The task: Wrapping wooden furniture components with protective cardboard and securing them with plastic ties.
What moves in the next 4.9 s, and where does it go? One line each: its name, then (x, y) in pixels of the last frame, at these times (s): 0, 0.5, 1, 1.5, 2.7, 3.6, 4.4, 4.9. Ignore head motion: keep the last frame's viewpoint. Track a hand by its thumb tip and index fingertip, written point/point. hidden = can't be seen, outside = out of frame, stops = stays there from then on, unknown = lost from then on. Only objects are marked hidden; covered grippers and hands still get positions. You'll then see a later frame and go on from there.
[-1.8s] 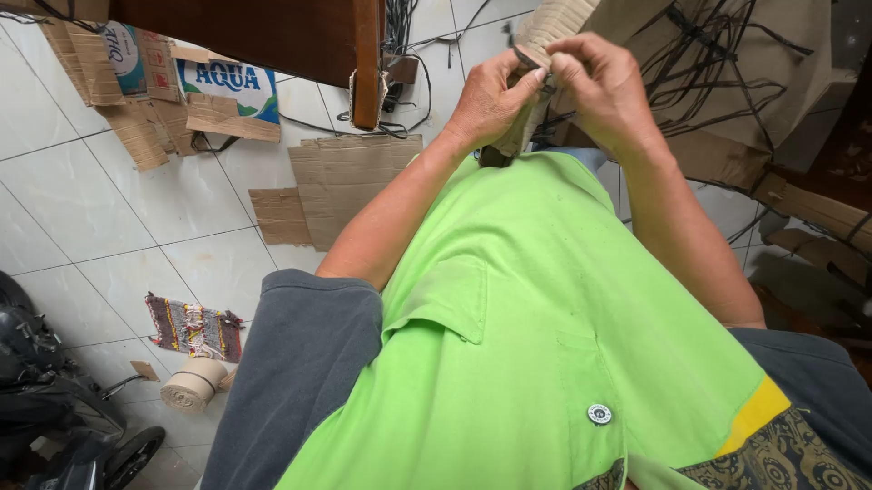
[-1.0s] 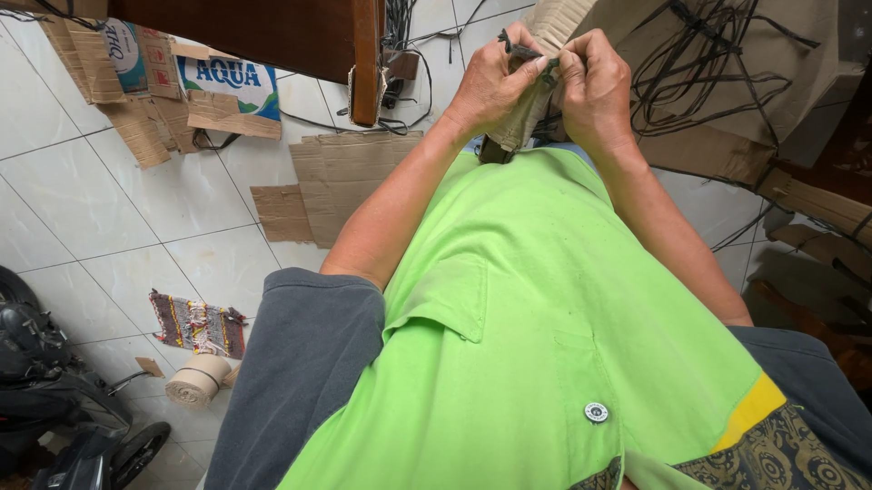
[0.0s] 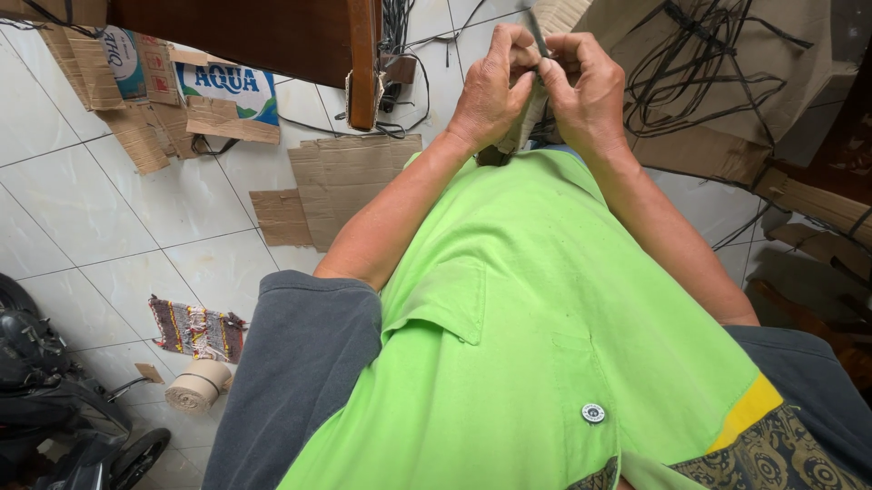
black plastic tie: (542, 54) (543, 82) (533, 85) (544, 93) (538, 66) (533, 53) (534, 77) (536, 75)
left hand: (526, 78)/(528, 47) (533, 75)/(536, 76) (501, 68)/(500, 68) (528, 72)/(537, 71) (540, 61)/(529, 71) (521, 80)/(525, 30) (533, 94)/(527, 78) (521, 85)/(521, 88)
right hand: (544, 61)/(544, 46) (555, 77)/(561, 98) (560, 76)/(560, 98) (558, 93)/(557, 119) (547, 65)/(552, 72) (537, 73)/(535, 55) (535, 77)/(539, 84) (543, 69)/(551, 80)

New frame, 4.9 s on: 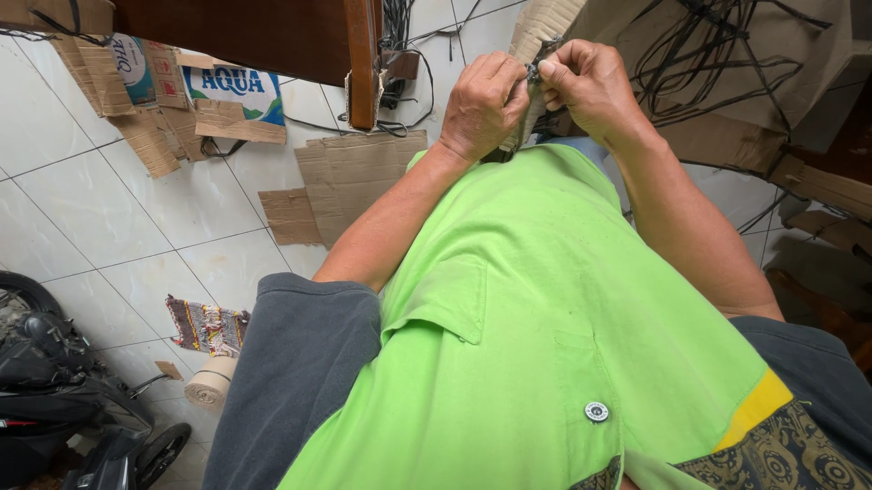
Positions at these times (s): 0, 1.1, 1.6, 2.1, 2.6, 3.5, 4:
folded brown cardboard sheet: (545, 27) outside outside outside outside outside outside
left hand: (517, 82)/(518, 85) outside outside outside outside outside outside
right hand: (540, 64)/(549, 76) (605, 17)/(622, 6) outside outside outside outside outside

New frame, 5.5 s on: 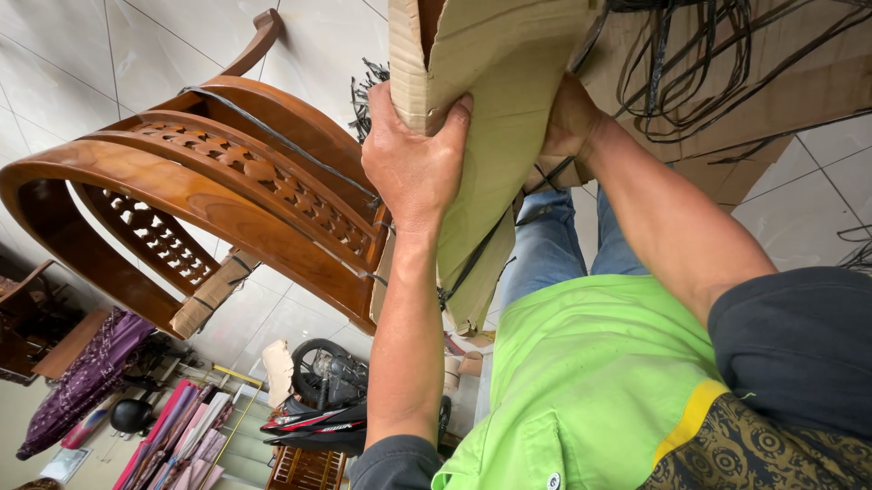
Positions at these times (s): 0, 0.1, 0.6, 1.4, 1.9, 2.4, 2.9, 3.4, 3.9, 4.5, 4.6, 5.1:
black plastic tie: hidden hidden hidden hidden hidden hidden (798, 69) (766, 53) (729, 37) (695, 99) (672, 90) (536, 139)
folded brown cardboard sheet: (490, 129) (493, 129) (478, 134) (470, 143) (468, 144) (472, 137) (477, 141) (477, 148) (481, 141) (483, 144) (483, 145) (466, 156)
left hand: (460, 101)/(412, 101) (464, 103)/(411, 99) (452, 95)/(412, 102) (451, 97)/(408, 99) (450, 98)/(408, 108) (446, 104)/(410, 110) (448, 94)/(411, 99) (454, 102)/(414, 115) (460, 95)/(422, 105) (447, 101)/(413, 107) (453, 98)/(418, 107) (347, 119)/(426, 104)
right hand: (555, 34)/(504, 65) (565, 42)/(518, 70) (546, 58)/(514, 85) (503, 50)/(475, 51) (513, 24)/(460, 47) outside outside outside/(801, 5) outside (697, 109)/(689, 90) (672, 104)/(659, 87) (515, 100)/(490, 92)

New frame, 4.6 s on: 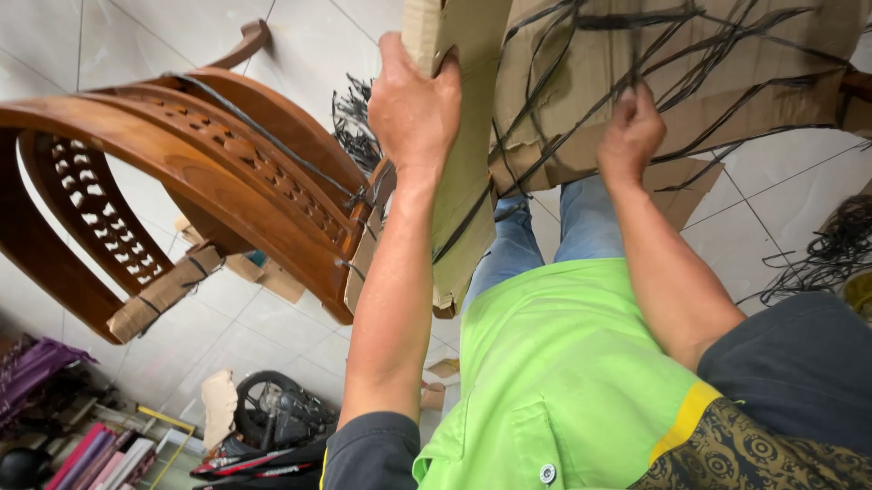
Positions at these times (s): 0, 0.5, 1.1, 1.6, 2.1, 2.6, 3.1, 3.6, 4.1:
black plastic tie: (632, 82) (513, 126) (501, 116) (414, 64) (387, 108) (405, 150) (415, 158) (389, 167) (397, 172)
folded brown cardboard sheet: (466, 125) (452, 129) (482, 117) stops
left hand: (448, 51)/(415, 57) (352, 45)/(425, 49) (452, 61)/(457, 65) (401, 55)/(408, 64) (380, 119)/(400, 118) (430, 154)/(428, 163) (410, 156)/(407, 178) (404, 157)/(394, 180) (397, 144)/(413, 146)
right hand: (632, 93)/(621, 81) (496, 88)/(473, 80) (492, 88)/(476, 88) (508, 83)/(501, 76) (456, 108)/(457, 103) (385, 157)/(388, 156) (418, 132)/(416, 122) (394, 176)/(398, 185) (399, 187)/(404, 180)

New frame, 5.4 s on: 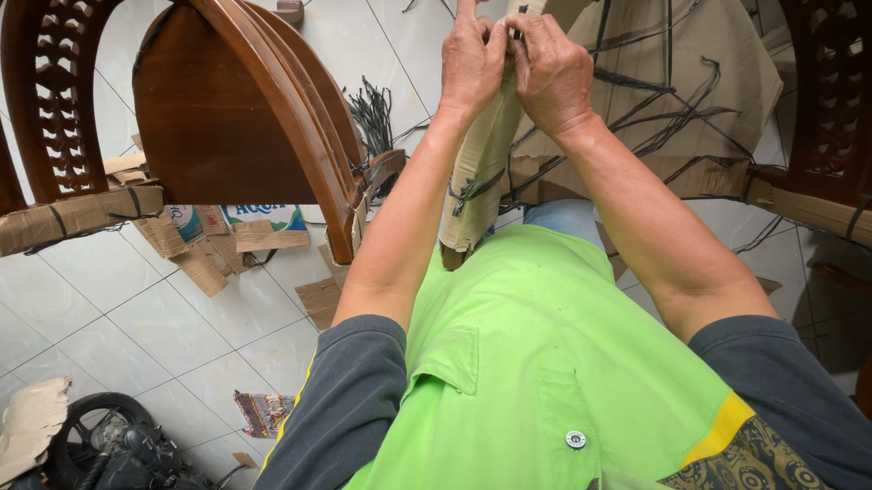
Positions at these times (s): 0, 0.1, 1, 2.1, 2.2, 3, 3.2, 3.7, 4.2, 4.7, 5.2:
black plastic tie: (515, 34) (513, 35) (502, 45) (513, 46) (514, 46) (536, 58) (546, 53) (524, 33) (524, 31) (519, 27) (528, 30)
left hand: (501, 24)/outside (500, 26)/outside (492, 50)/(483, 2) (484, 42)/(476, 60) (483, 44)/(474, 62) (517, 18)/(515, 35) (535, 38)/(526, 44) (531, 39)/(528, 45) (527, 25)/(521, 25) (517, 28)/(512, 7) (515, 43)/(511, 6)
right hand: (514, 33)/(508, 22) (513, 34)/(510, 21) (522, 45)/(524, 48) (538, 27)/(557, 48) (545, 31)/(560, 50) (556, 61)/(560, 74) (576, 47)/(591, 69) (545, 13)/(532, 2) (540, 26)/(548, 39) (525, 35)/(530, 37) (531, 31)/(534, 31)

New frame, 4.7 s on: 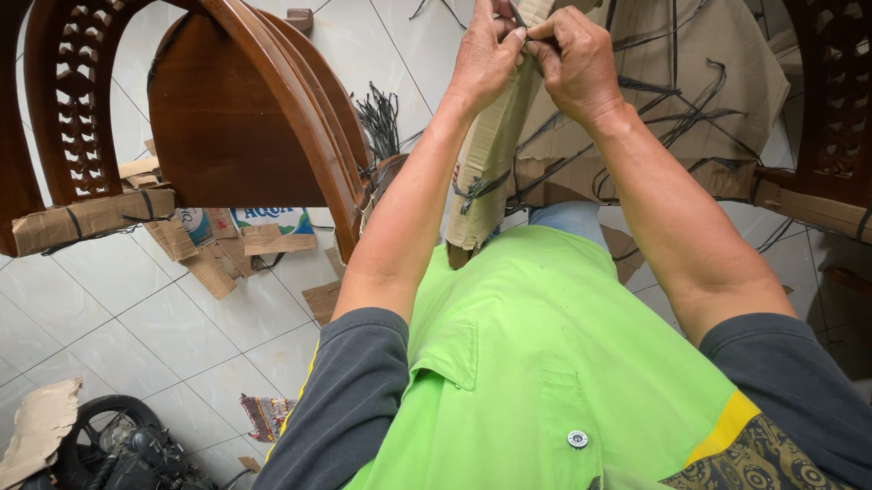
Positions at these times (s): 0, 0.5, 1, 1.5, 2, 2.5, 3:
left hand: (521, 31)/(517, 10) (520, 46)/(516, 10) (507, 49)/(536, 9) (515, 43)/(525, 23) (526, 64)/(518, 46) (524, 54)/(521, 48) (514, 58)/(513, 56)
right hand: (529, 37)/(534, 39) (535, 33)/(538, 33) (540, 35)/(535, 37) (547, 30)/(541, 53) (529, 34)/(538, 53) (532, 37)/(533, 50) (534, 29)/(543, 47)

